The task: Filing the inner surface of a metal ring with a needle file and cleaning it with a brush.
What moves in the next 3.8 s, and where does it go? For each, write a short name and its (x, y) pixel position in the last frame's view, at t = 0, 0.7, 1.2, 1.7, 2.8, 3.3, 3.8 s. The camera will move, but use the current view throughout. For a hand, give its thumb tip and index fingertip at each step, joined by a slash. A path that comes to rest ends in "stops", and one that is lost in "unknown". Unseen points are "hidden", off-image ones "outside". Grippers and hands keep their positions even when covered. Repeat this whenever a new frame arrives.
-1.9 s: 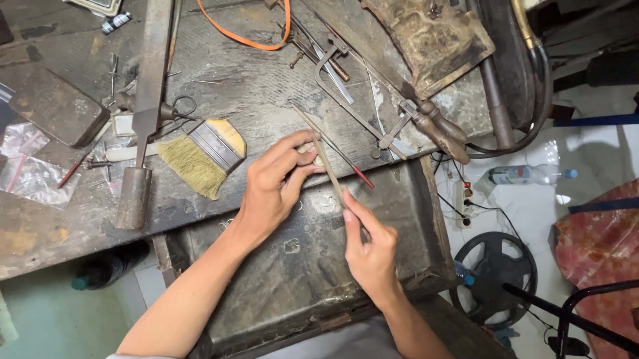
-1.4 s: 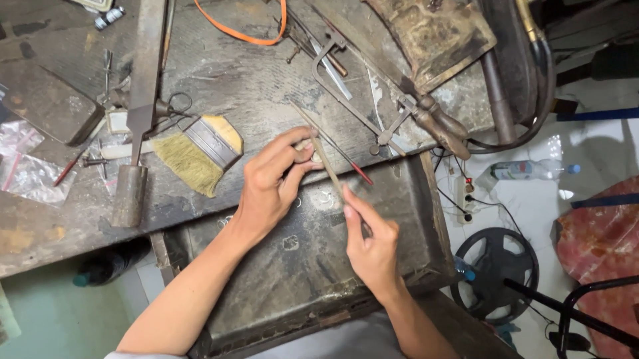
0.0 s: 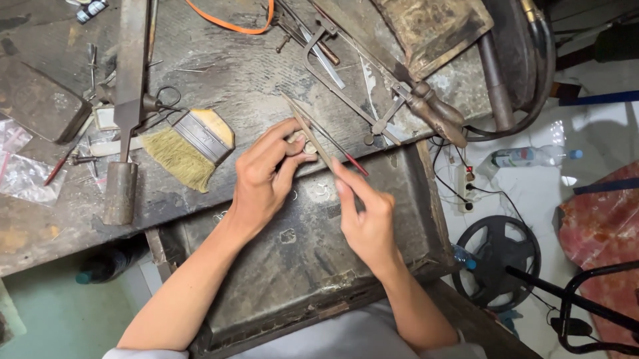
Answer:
flat steel needle file: (316, 144) (325, 167) (328, 172) (327, 169) (311, 135) (314, 146) (324, 160)
right hand: (340, 184)/(332, 163) (346, 200)/(337, 182) (347, 205)/(339, 188) (345, 201)/(337, 184) (332, 173)/(325, 152) (339, 187)/(331, 167) (342, 192)/(334, 171)

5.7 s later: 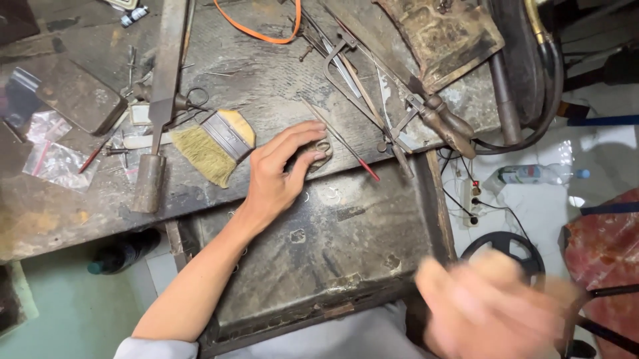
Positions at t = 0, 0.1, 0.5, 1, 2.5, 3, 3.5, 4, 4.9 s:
small metal ring: (323, 149) (324, 150) (324, 165) hidden hidden (302, 204) (292, 196) (291, 203) (307, 206)
wide yellow-handled brush: (216, 146) (216, 146) (216, 146) (216, 146) (313, 232) (366, 210) (379, 208) (358, 194) (391, 132)
metal-lined workbench drawer: (316, 244) (316, 244) (320, 257) stops
left hand: (319, 146)/(323, 136) (321, 149)/(324, 138) (322, 170)/(322, 159) (281, 214)/(280, 197) (297, 223)/(309, 205) (302, 210)/(292, 211) (306, 207)/(295, 185) (288, 191)/(294, 193) (313, 209)/(309, 208)
right hand: (468, 292)/(456, 286) (368, 280)/(393, 253) (357, 325)/(361, 318) (250, 173)/(251, 138) (322, 238)/(339, 222) (356, 222)/(380, 217) (355, 220)/(372, 220) (346, 215)/(369, 218) (397, 140)/(412, 156)

